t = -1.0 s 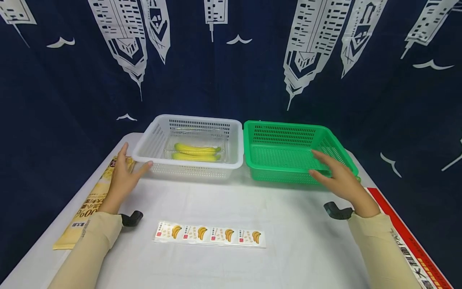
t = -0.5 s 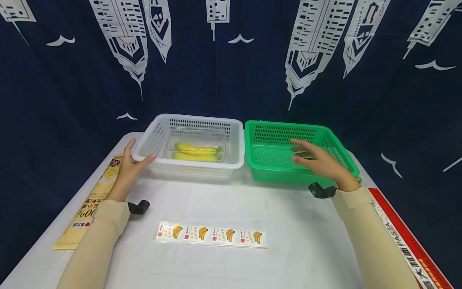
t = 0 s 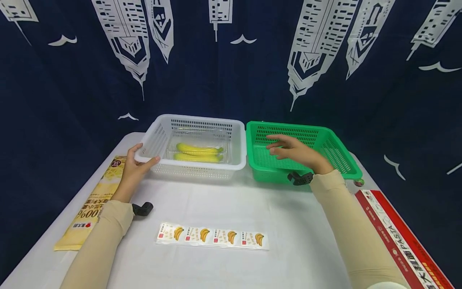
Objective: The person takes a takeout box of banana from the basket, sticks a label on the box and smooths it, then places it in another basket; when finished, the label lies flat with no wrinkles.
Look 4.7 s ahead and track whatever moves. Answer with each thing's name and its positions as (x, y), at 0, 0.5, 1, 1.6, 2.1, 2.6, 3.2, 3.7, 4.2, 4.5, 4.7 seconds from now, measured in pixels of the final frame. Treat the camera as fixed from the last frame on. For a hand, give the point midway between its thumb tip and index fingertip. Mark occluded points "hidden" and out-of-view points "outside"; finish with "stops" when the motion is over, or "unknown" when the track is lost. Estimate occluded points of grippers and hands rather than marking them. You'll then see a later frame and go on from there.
clear plastic takeout box of bananas: (200, 147) (200, 147) (200, 147) (200, 147) (197, 145) (196, 144) (200, 134) (209, 136) (224, 161) (235, 179) (240, 189)
right hand: (274, 144) (252, 136) (234, 133) (227, 139) (224, 138) (222, 137) (232, 126) (248, 129) (268, 154) (280, 172) (284, 181)

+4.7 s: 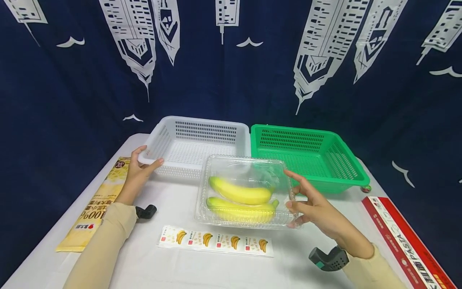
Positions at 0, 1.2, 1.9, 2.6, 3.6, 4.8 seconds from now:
clear plastic takeout box of bananas: (245, 193) (250, 207) stops
banana label sticker: (174, 237) (174, 237) (174, 237) (174, 237) (179, 241) (181, 248)
white backing strip of banana labels: (216, 241) (216, 241) (216, 241) (217, 241) (231, 244) (234, 248)
left hand: (158, 152) (157, 152) (170, 166) (167, 234) (180, 246) (181, 248)
right hand: (290, 186) (289, 199) (292, 190) (247, 216) (186, 253) (189, 246)

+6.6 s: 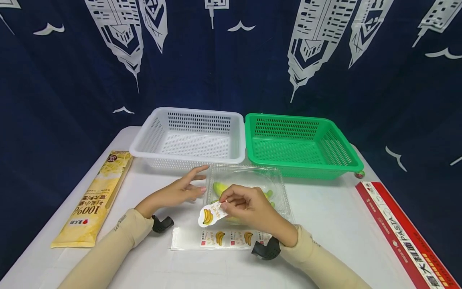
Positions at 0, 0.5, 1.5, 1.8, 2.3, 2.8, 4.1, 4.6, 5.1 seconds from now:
banana label sticker: (213, 214) (230, 196) (248, 184) stops
left hand: (212, 177) (222, 179) stops
right hand: (227, 204) (239, 189) (255, 183) (257, 183) (257, 181) (256, 181) (253, 186) (266, 180) (302, 166)

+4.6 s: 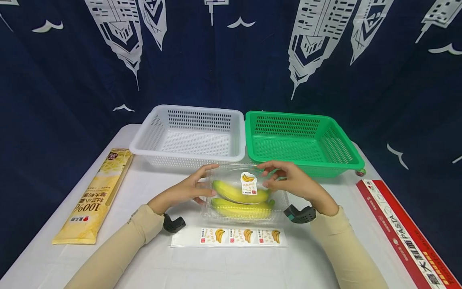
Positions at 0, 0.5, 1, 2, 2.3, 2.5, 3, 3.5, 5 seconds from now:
clear plastic takeout box of bananas: (244, 194) (244, 194) (244, 194) (244, 194) (245, 195) (244, 199) (250, 198) (263, 154) (289, 126)
banana label sticker: (249, 184) (249, 184) (249, 184) (249, 184) (250, 184) (250, 188) (255, 185) (262, 142) (288, 116)
left hand: (222, 179) (222, 178) (223, 179) (224, 180) (223, 181) (222, 182) (221, 177) (226, 141) (261, 118)
right hand: (266, 178) (302, 164) (353, 149) (363, 158) stops

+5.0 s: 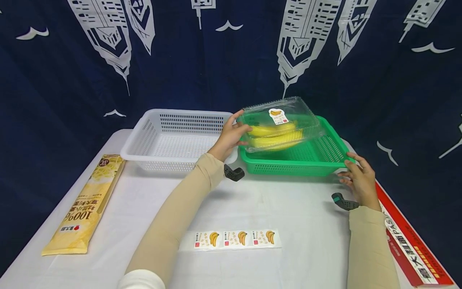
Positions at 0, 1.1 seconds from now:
clear plastic takeout box of bananas: (279, 127) (286, 142)
banana label sticker: (279, 116) (290, 135)
left hand: (252, 120) (266, 125)

